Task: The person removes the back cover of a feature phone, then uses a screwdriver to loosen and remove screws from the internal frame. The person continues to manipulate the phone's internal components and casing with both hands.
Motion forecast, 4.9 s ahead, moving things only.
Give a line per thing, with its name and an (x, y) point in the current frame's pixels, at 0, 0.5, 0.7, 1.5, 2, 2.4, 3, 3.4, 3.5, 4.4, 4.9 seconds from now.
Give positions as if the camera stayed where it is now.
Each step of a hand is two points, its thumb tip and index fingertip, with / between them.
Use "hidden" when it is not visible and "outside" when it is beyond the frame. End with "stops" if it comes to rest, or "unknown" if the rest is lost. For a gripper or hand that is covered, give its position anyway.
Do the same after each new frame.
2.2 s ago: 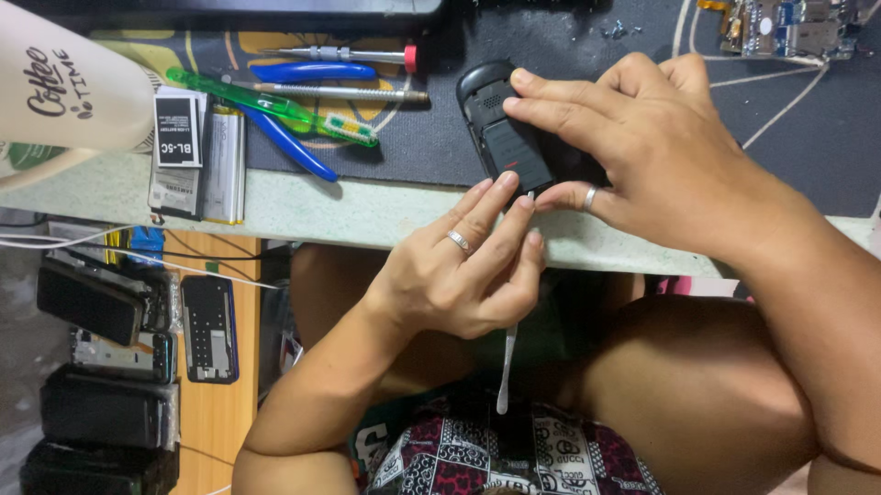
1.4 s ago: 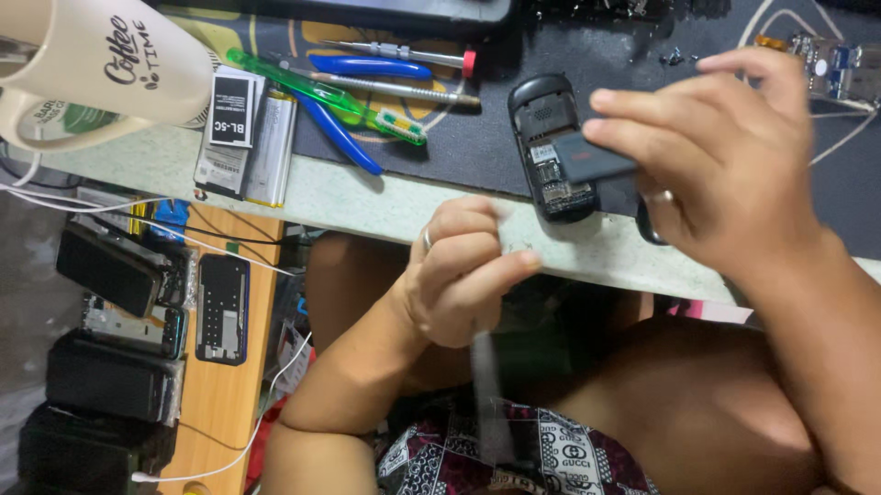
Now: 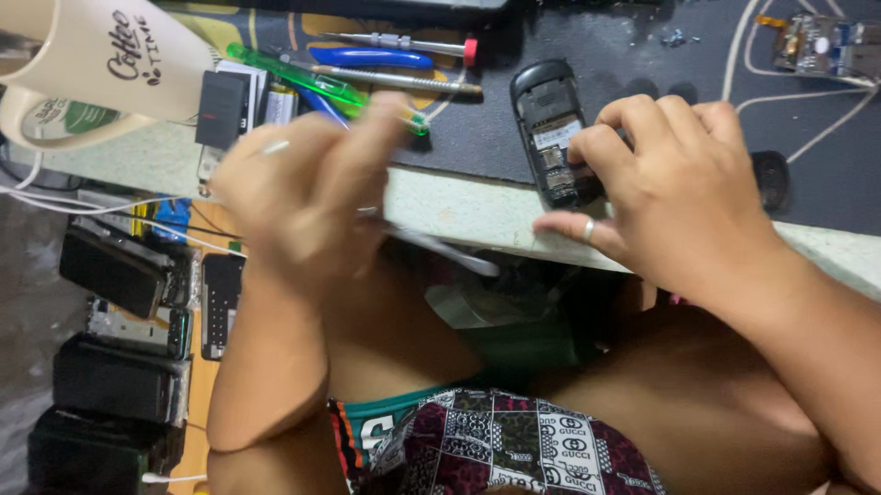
black feature phone body: (555, 135) (629, 124) (631, 122) (636, 118) (635, 110) (638, 105) (621, 121) (587, 138) (589, 143) (613, 120) (610, 126)
thin metal pry tool: (406, 237) (498, 208) (502, 212) (511, 223) (506, 220) (502, 225) (513, 249) (506, 241) (512, 227) (509, 228) (505, 224)
left hand: (377, 149)/(388, 106) (500, 151)/(506, 140) (497, 159)/(531, 133) (517, 171)/(547, 149) (507, 157)/(541, 136) (504, 172)/(549, 145) (529, 202)/(562, 185) (512, 181)/(538, 157) (503, 167)/(528, 141) (505, 183)/(523, 158) (506, 165)/(528, 141)
right hand: (550, 223)/(583, 152) (672, 174)/(698, 86) (672, 165)/(719, 68) (686, 140)/(699, 68) (687, 147)/(798, 39) (693, 132)/(813, 27) (634, 145)/(666, 52) (594, 197)/(633, 93) (584, 230)/(615, 132) (635, 183)/(665, 89) (626, 192)/(669, 92)

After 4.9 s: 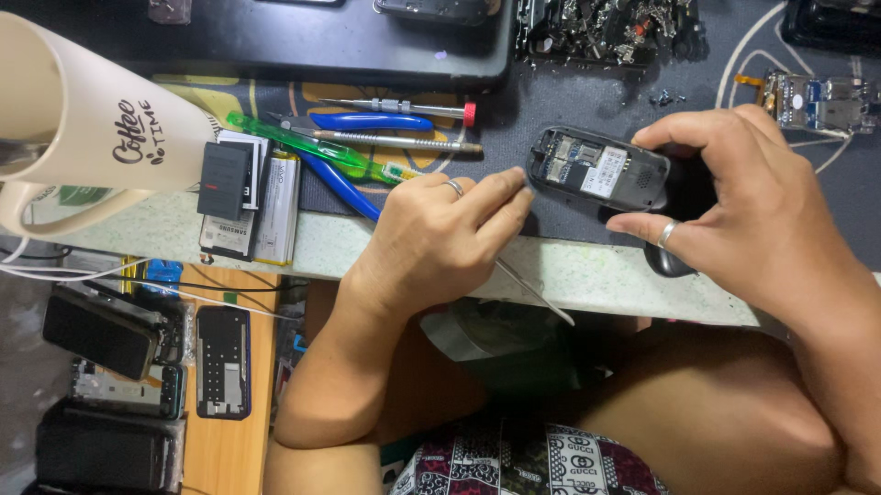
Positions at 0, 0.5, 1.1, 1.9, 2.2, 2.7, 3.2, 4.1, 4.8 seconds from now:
black feature phone body: (600, 170) (570, 184) (574, 192) (576, 192) (569, 188) stops
thin metal pry tool: (507, 269) (459, 150) (439, 153) (359, 134) (325, 126) stops
red-capped precision screwdriver: (406, 107) (406, 107) (433, 114) (454, 40) (470, 61) (523, 94) (535, 103) (522, 99) (514, 108)
left hand: (504, 211)/(524, 190) (463, 139)/(458, 111) (416, 138)/(416, 96) (473, 50)/(451, 22) (475, 90)/(426, 19) (524, 108)/(512, 64) (535, 119)/(536, 77) (521, 117)/(513, 54) (531, 127)/(505, 65)
right hand: (619, 230)/(655, 141) (590, 248)/(593, 159) (592, 256)/(592, 168) (593, 239)/(582, 176) (592, 232)/(576, 174) stops

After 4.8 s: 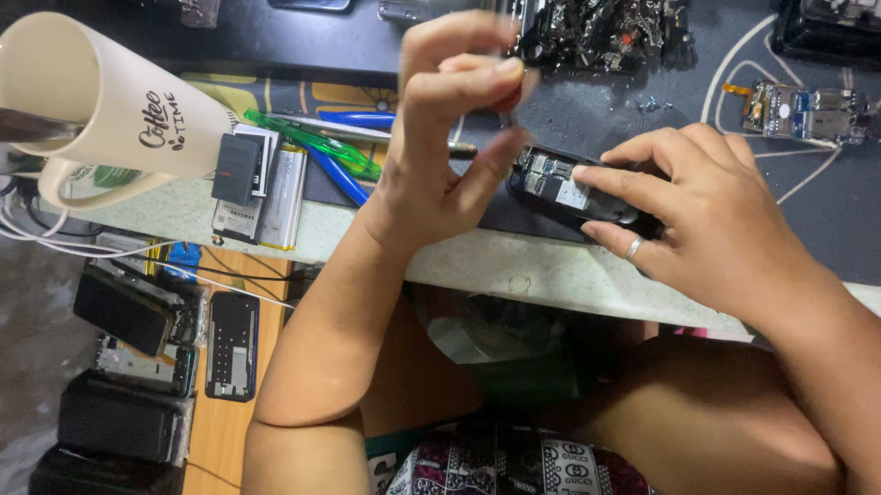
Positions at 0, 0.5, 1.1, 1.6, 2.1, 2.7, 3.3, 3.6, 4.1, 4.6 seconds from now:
left hand: (527, 131)/(498, 74) (529, 125)/(505, 63) (533, 125)/(510, 76) (542, 135)/(514, 69) (537, 127)/(508, 53) (533, 126)/(494, 64) (533, 142)/(500, 85) (534, 148)/(513, 87) (521, 150)/(481, 80) (522, 149)/(486, 85)

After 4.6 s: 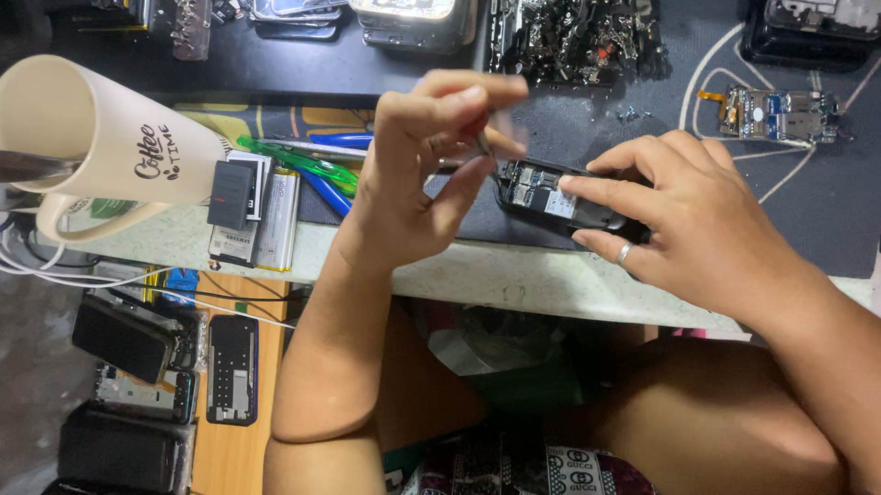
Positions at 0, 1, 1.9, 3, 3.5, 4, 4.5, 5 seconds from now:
black feature phone body: (563, 198) (563, 194) (563, 196) (563, 194) (571, 185) (572, 184) (575, 184) (671, 56)
red-capped precision screwdriver: (480, 140) (486, 139) (492, 140) (471, 131) (497, 163) (514, 159) (511, 146) (478, 195)
left hand: (501, 162)/(461, 103) (509, 152)/(477, 104) (515, 157)/(483, 92) (505, 140)/(457, 78) (507, 167)/(492, 161) (511, 160)/(494, 152) (516, 139)/(506, 127) (501, 133)/(491, 114)
right hand: (585, 242)/(565, 188) (587, 238)/(568, 184) (586, 238)/(568, 187) (588, 238)/(569, 184) (587, 233)/(584, 177) (592, 229)/(584, 177) (594, 224)/(585, 172) (758, 17)/(684, 43)

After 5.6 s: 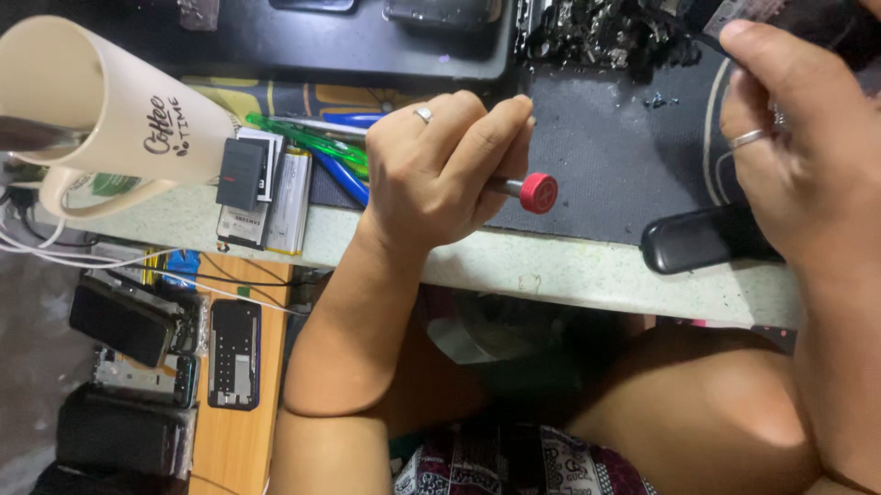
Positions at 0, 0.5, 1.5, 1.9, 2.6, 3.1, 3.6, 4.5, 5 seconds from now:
black feature phone body: (736, 19) outside (634, 148) (566, 184) (566, 187) (570, 193) stops
red-capped precision screwdriver: (501, 186) (497, 193) (515, 177) (415, 221) (455, 119) (471, 93) (526, 142) (523, 115) (537, 113)
left hand: (529, 116)/(519, 98) (526, 121)/(520, 102) (518, 148)/(523, 122) (477, 203)/(482, 125) (509, 117)/(472, 55) (532, 125)/(428, 13) (542, 153)/(528, 99) (541, 141)/(525, 47) (550, 138)/(553, 45)
right hand: (753, 108)/(751, 48) (839, 75)/outside (788, 99)/(773, 84) (584, 237)/(580, 153) (612, 229)/(628, 161) (617, 234)/(630, 165) (616, 238)/(626, 166) (617, 243)/(626, 172) (583, 241)/(581, 165)

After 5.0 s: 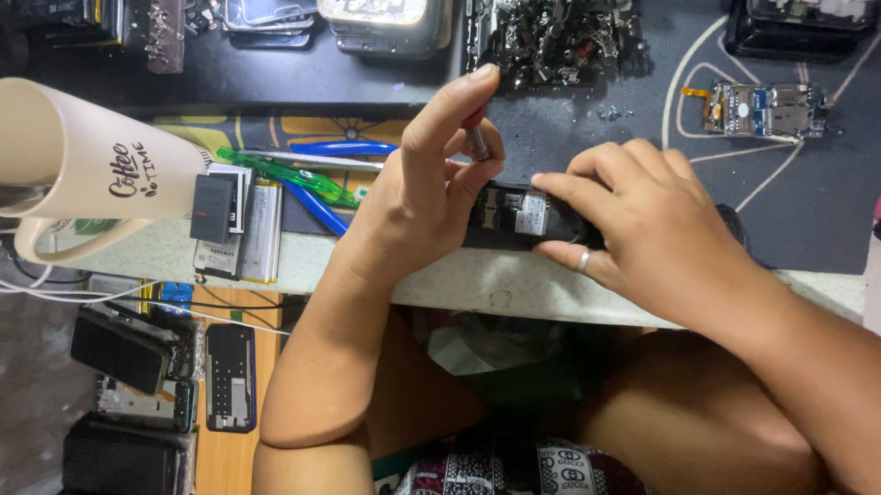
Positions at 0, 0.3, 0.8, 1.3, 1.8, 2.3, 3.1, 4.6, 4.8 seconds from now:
red-capped precision screwdriver: (476, 140) (476, 140) (481, 146) (487, 151) (490, 151) (454, 202) (494, 157) (494, 152) (492, 149)
left hand: (500, 159)/(473, 78) (508, 161)/(469, 82) (497, 164)/(479, 103) (504, 163)/(484, 114) (505, 166)/(484, 119) (504, 208)/(501, 187) (508, 180)/(537, 133) (519, 163)/(508, 106) (511, 154)/(510, 110)

